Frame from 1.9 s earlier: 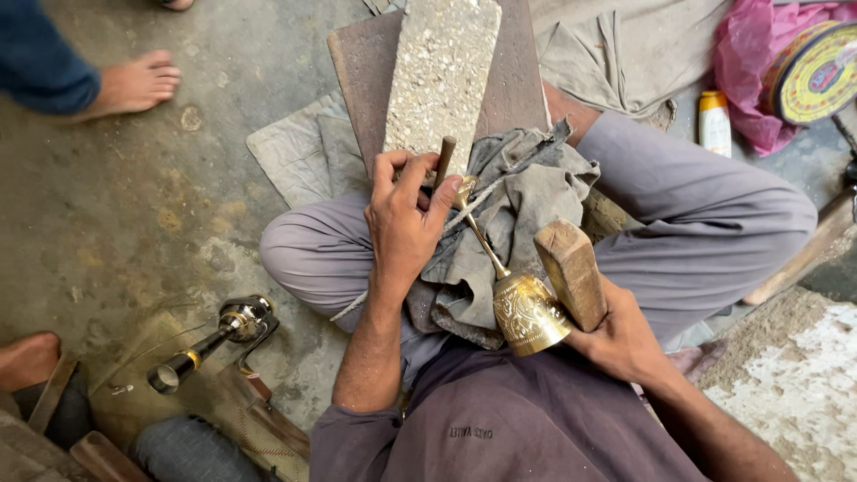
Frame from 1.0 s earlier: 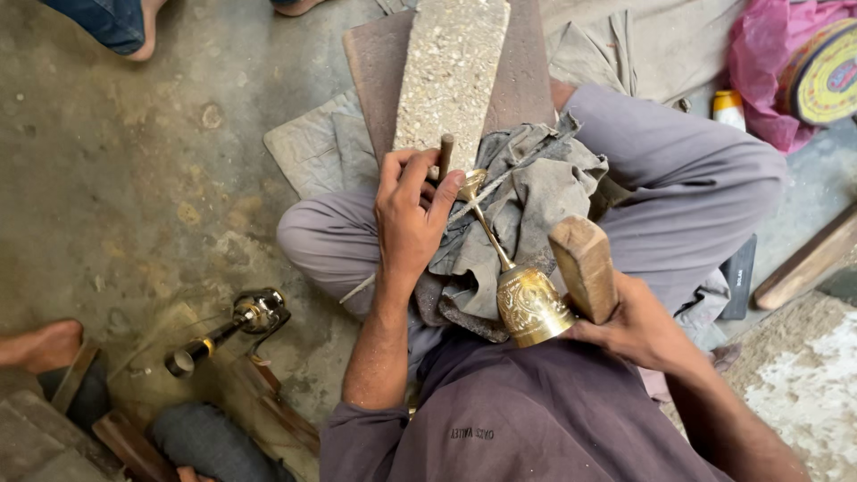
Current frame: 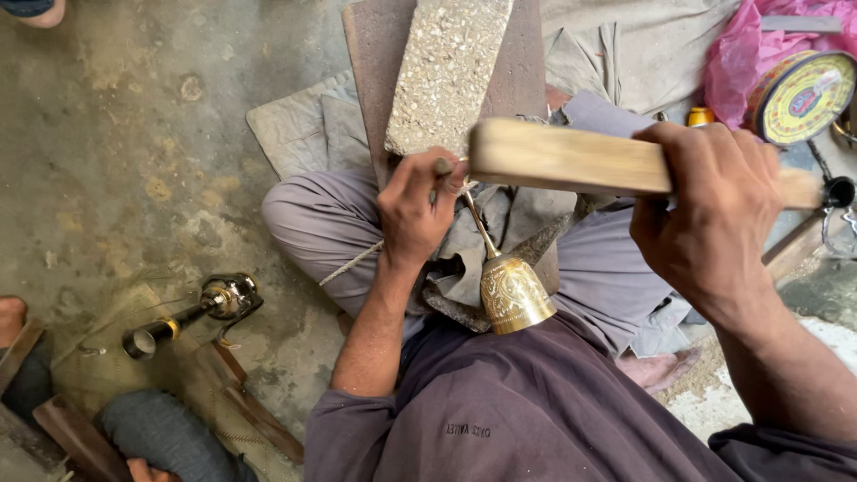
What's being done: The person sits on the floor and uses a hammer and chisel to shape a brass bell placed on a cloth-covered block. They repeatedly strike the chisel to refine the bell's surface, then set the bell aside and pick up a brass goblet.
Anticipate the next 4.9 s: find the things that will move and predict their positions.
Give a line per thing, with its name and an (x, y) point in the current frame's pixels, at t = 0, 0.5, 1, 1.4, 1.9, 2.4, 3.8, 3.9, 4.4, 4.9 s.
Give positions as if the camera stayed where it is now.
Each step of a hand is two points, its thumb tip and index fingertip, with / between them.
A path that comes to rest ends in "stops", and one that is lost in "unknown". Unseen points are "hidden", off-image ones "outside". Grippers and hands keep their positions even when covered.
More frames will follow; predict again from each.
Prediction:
wooden striking stick: (629, 166) (589, 153) (563, 125) (564, 143) (558, 214) (571, 169) (564, 220) (551, 276) (549, 260) (598, 167)
metal chisel: (447, 169) (416, 169) (429, 170) (426, 177) (416, 185) hidden (432, 171) (402, 173) (395, 165) (439, 173)
left hand: (466, 172)/(451, 152) (440, 173)/(423, 160) (450, 179)/(436, 158) (447, 179)/(435, 159) (448, 188)/(423, 167) (452, 191)/(426, 167) (444, 180)/(435, 158) (423, 177)/(413, 164) (417, 172)/(404, 164) (460, 178)/(436, 157)
right hand: (651, 166)/(659, 140) (634, 142)/(622, 119) (613, 137)/(603, 121) (618, 144)/(619, 122) (592, 166)/(602, 150) (620, 153)/(618, 153) (584, 248)/(599, 222) (540, 329)/(560, 287) (534, 323)/(535, 262) (589, 231)/(631, 169)

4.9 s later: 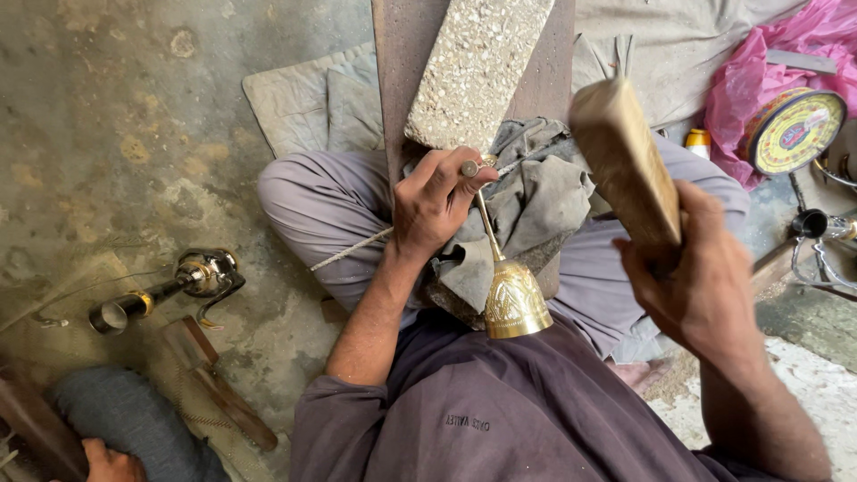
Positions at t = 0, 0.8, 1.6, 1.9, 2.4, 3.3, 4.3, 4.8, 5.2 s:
wooden striking stick: (636, 181) (718, 165) (633, 187) (636, 191) (615, 201) (619, 170) (634, 178) (640, 186) (561, 284)
metal chisel: (471, 169) (476, 156) (486, 151) (474, 163) (461, 169) hidden (486, 161) (487, 161) (426, 149)
left hand: (492, 176)/(471, 152) (487, 171)/(481, 141) (494, 168)/(488, 130) (492, 174)/(479, 145) (480, 175)/(467, 153) (477, 171)/(470, 141) (483, 170)/(492, 143) (487, 175)/(488, 144) (451, 159)/(440, 144)
right hand: (618, 244)/(671, 187) (625, 205)/(671, 156) (655, 212)/(652, 153) (658, 210)/(650, 148) (642, 197)/(643, 143) (652, 177)/(647, 144) (652, 177)/(653, 152) (664, 194)/(659, 175) (561, 322)/(583, 291)

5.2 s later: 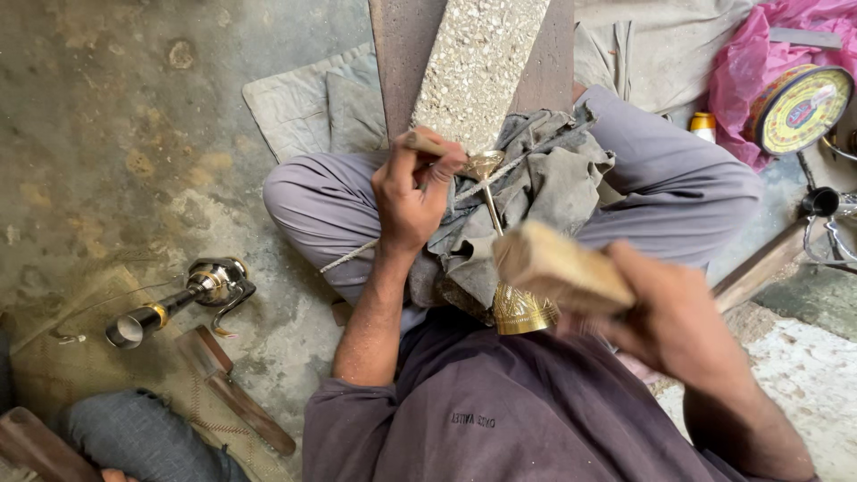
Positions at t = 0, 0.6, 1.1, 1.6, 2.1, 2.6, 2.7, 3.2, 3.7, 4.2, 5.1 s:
engraved brass goblet: (512, 284) (525, 277) (523, 269) stops
wooden striking stick: (576, 274) (586, 266) (646, 158) (683, 151) (649, 156) (679, 108) (652, 147) (652, 152) (643, 158) (651, 152) (658, 161)
metal chisel: (433, 146) (422, 164) (490, 168) (462, 149) (480, 146) (498, 143) (497, 151) (492, 152) (487, 153) (482, 154) (438, 146)
left hand: (459, 154)/(446, 140) (449, 168)/(433, 155) (509, 169)/(491, 152) (491, 161)/(469, 143) (501, 167)/(502, 138) (510, 165)/(500, 124) (511, 163)/(501, 123) (494, 164)/(494, 144) (492, 165)/(485, 138) (497, 167)/(487, 141) (505, 168)/(502, 134)
right hand: (579, 312)/(599, 280) (566, 316)/(567, 271) (662, 236)/(702, 150) (692, 192)/(717, 151) (690, 151)/(700, 124) (673, 161)/(678, 119) (688, 161)/(685, 127) (691, 153)/(696, 128) (692, 133)/(687, 126) (710, 172)/(696, 144) (708, 161)/(702, 140)

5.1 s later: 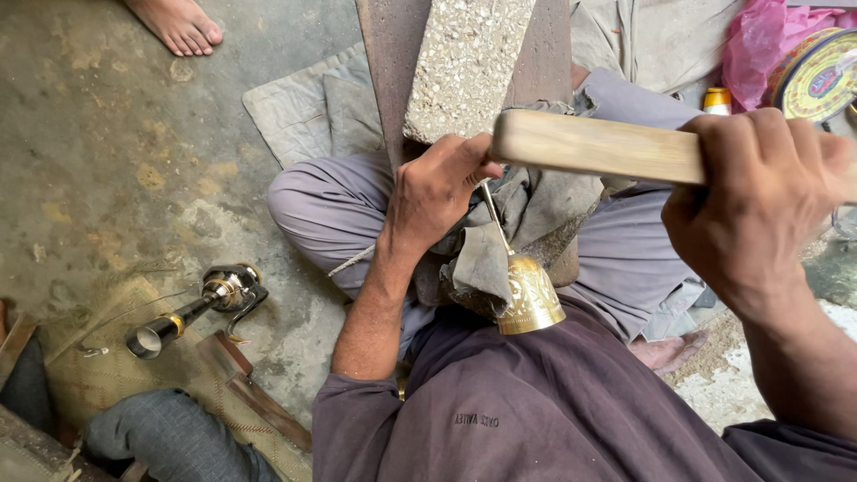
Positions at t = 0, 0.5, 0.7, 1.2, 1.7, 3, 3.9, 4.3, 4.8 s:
engraved brass goblet: (520, 272) (514, 261) (531, 278) (550, 266) (548, 258) (512, 252) stops
wooden striking stick: (656, 153) (527, 291) (578, 273) (652, 233) (684, 201) outside outside (677, 13) (656, 9)
metal chisel: (429, 149) (404, 146) (407, 180) (497, 273) hidden (439, 105) (455, 96) (461, 110) hidden
crumpled grey rag: (528, 201) (528, 201) (528, 201) (522, 203) (523, 200) (516, 179) stops
left hand: (499, 168)/(493, 133) (430, 151)/(416, 142) (428, 177)/(415, 170) (491, 287)/(484, 271) (525, 314)/(475, 256) (470, 121)/(449, 86) (482, 122)/(467, 94) (484, 127)/(468, 108) (479, 131)/(463, 93)
right hand: (710, 151)/(701, 130) (554, 328)/(577, 290) (573, 316)/(590, 281) (607, 302)/(609, 280) (621, 299)/(621, 271) (639, 88)/outside (686, 7)/outside (699, 29)/outside (685, 3)/outside

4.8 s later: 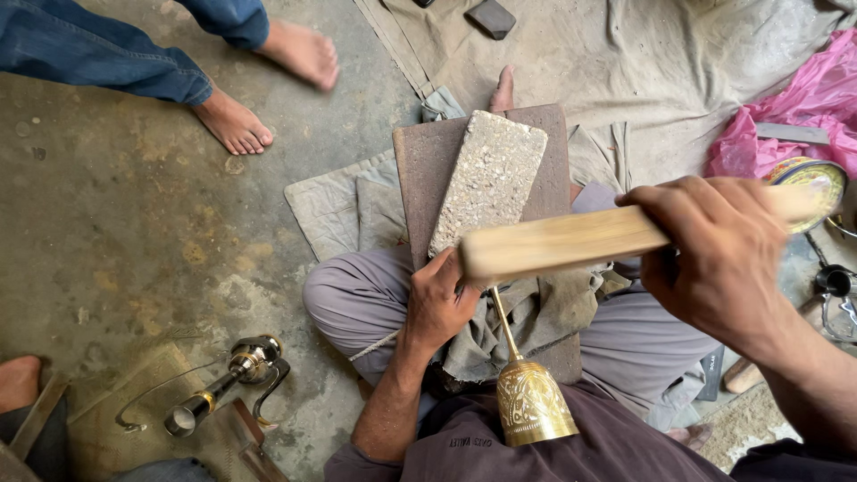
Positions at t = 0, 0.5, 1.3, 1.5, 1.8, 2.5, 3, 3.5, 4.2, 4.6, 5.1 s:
engraved brass goblet: (522, 375) (522, 375) (522, 375) (522, 375) (522, 375) (522, 375) (522, 375) (522, 375) (522, 375) (530, 394) (570, 423)
wooden striking stick: (629, 230) (609, 225) (602, 223) (624, 206) (637, 224) (629, 229) (611, 235) (717, 255) (608, 278) hidden hidden
metal chisel: hidden hidden (476, 257) (483, 259) (499, 258) (496, 251) (472, 269) (487, 266) (480, 285) (484, 297) (443, 300)
grey rope: (375, 344) (375, 344) (375, 344) (375, 344) (375, 344) (375, 344) (375, 344) (375, 344) (375, 344) (500, 316) (481, 329)
left hand: (496, 275)/(483, 246) (495, 275)/(485, 246) (496, 271)/(483, 249) (499, 273)/(487, 248) (503, 274)/(505, 241) (504, 275)/(496, 247) (487, 275)/(479, 258) (499, 273)/(493, 258) (484, 303)/(473, 281) (486, 315)/(474, 294) (453, 318)/(442, 305)
right hand: (651, 226)/(638, 195) (656, 219)/(646, 187) (656, 214)/(649, 203) (643, 223)/(658, 186) (664, 238)/(673, 205) (667, 237)/(666, 208) (647, 229)/(652, 200) (651, 239)/(677, 200) (580, 424)/(585, 333) (566, 423)/(544, 376) (637, 460)/(588, 429)

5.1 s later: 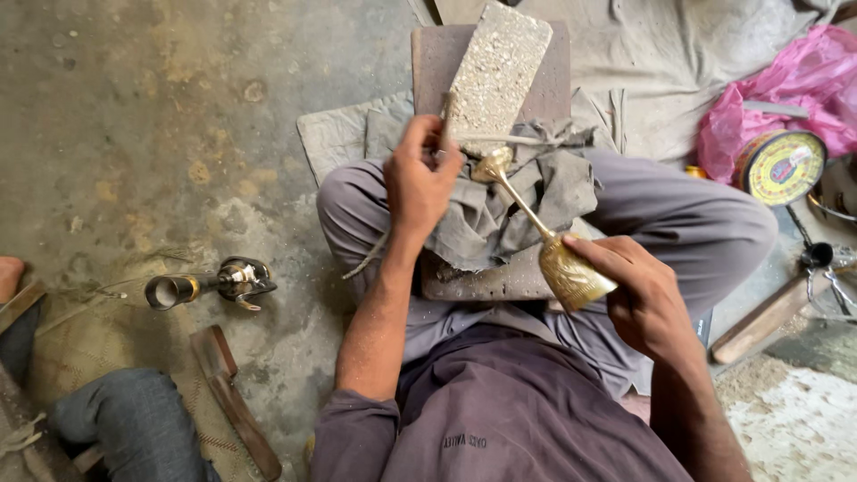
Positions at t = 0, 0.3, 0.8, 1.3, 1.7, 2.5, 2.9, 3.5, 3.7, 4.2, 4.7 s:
engraved brass goblet: (557, 248) (648, 283) (591, 154) (541, 146) (542, 156) (500, 145) (500, 155) (494, 141) (496, 148) (508, 142) (508, 142)
metal chisel: (446, 123) (420, 167) (525, 284) (492, 158) (459, 96) (468, 163) (478, 198) (494, 160) (460, 136) (453, 143) (470, 122)
grey rope: (479, 138) (460, 170) (523, 242) (522, 149) (502, 170) (496, 161) (503, 178) (521, 151) (493, 130) (502, 129) (511, 126)
crumpled grey rag: (516, 198) (516, 198) (516, 198) (516, 198) (482, 212) (512, 171) stops
left hand: (453, 143)/(444, 131) (421, 174)/(420, 163) (524, 291)/(522, 275) (487, 165)/(487, 153) (489, 160)/(462, 78) (485, 164)/(471, 149) (484, 210)/(472, 193) (489, 170)/(488, 164) (475, 146)/(463, 137) (464, 152)/(451, 141) (494, 137)/(477, 117)
right hand: (621, 288)/(574, 243) (673, 274)/(695, 231) (639, 106)/(612, 130) (550, 81)/(571, 75) (541, 129)/(588, 85) (519, 136)/(549, 91) (514, 253)/(509, 230) (498, 252)/(498, 234) (494, 256)/(497, 233) (591, 186)/(605, 177) (542, 188)/(541, 182)

